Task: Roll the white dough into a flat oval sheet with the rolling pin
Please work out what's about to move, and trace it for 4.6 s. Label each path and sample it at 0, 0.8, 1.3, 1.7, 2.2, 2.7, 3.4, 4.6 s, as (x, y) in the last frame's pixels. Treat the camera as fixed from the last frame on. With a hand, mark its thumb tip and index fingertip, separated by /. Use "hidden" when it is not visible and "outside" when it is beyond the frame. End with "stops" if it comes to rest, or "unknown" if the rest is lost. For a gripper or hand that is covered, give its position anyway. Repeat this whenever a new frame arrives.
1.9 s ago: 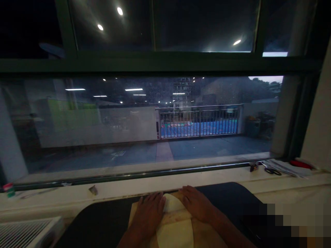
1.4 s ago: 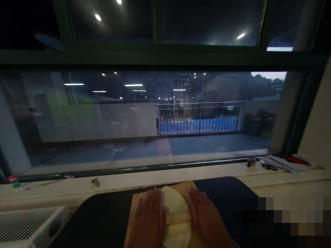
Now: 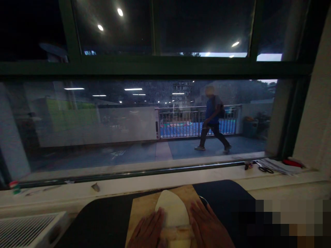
wooden rolling pin: (176, 234) (172, 208) (174, 222) (172, 205) (168, 198) (175, 212) (174, 209) (178, 225)
white dough sheet: (173, 220) (172, 218) (173, 217) (173, 210) (170, 207) (174, 215) (174, 212) (176, 216)
wooden cutting board: (168, 220) (168, 220) (168, 220) (168, 220) (168, 220) (169, 216) (170, 214) (169, 220)
left hand: (161, 239)/(165, 217) (160, 186)/(161, 190) (158, 212)/(159, 199) (158, 204)/(158, 194) (156, 188)/(157, 189) (157, 204)/(162, 203) (161, 195)/(164, 201) (166, 221)/(166, 207)
right hand: (192, 224)/(187, 209) (179, 186)/(181, 187) (186, 202)/(185, 207) (183, 188)/(181, 190) (175, 180)/(178, 185) (186, 193)/(184, 197) (182, 191)/(185, 199) (191, 218)/(184, 207)

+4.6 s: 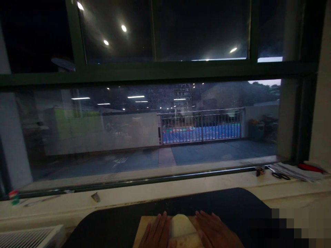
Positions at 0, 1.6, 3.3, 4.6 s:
wooden rolling pin: (185, 242) (188, 242) outside outside
white dough sheet: (183, 231) (187, 243) (189, 246) outside
wooden cutting board: (175, 236) (181, 246) outside outside
left hand: (172, 237)/(172, 219) (172, 237)/(174, 220) (174, 247)/(176, 224) (170, 219)/(174, 221)
right hand: (200, 234)/(192, 220) (199, 226)/(192, 218) (203, 235)/(194, 223) (204, 239)/(197, 230)

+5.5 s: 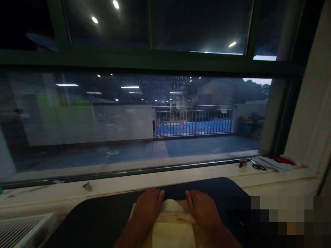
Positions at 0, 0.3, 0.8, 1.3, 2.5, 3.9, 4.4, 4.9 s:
wooden rolling pin: (175, 218) (175, 237) (176, 228) (176, 220) (173, 211) (175, 209) (174, 233) (169, 208)
white dough sheet: (173, 229) (175, 237) (175, 231) (176, 225) (176, 224) (173, 230) (174, 230) (171, 214)
wooden cutting board: (171, 230) (172, 237) (172, 235) (168, 225) (166, 223) (168, 230) (171, 231) (168, 213)
right hand: (189, 193)/(188, 200) (194, 231)/(190, 216) unknown

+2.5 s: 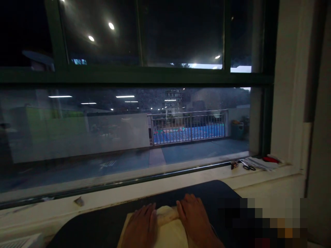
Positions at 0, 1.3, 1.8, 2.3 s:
wooden rolling pin: (167, 218) (169, 216) (168, 240) (163, 215)
white dough sheet: (170, 231) (168, 238) (168, 237) (165, 221)
wooden cutting board: (161, 233) (163, 241) (166, 241) (163, 222)
left hand: (154, 217)/(156, 209) (153, 206)/(156, 206) outside/(155, 230) (148, 215)/(151, 206)
right hand: (181, 201)/(179, 206) (177, 195)/(179, 202) (186, 240)/(178, 227) (174, 190)/(173, 195)

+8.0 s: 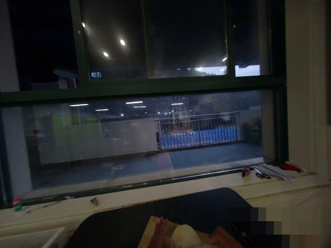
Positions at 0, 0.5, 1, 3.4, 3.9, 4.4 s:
wooden rolling pin: hidden (185, 231) (182, 225) hidden hidden (166, 244)
white dough sheet: hidden (185, 239) (183, 238) outside outside (166, 241)
wooden cutting board: hidden (178, 240) (179, 240) outside outside (159, 246)

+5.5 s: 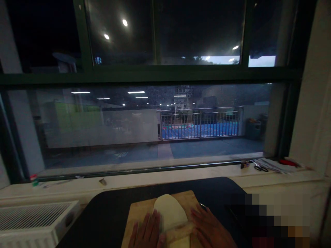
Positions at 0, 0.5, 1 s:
wooden rolling pin: (179, 233) (172, 223) (166, 213)
white dough sheet: (172, 221) (170, 217) (168, 214)
wooden cutting board: (165, 225) (164, 220) (162, 216)

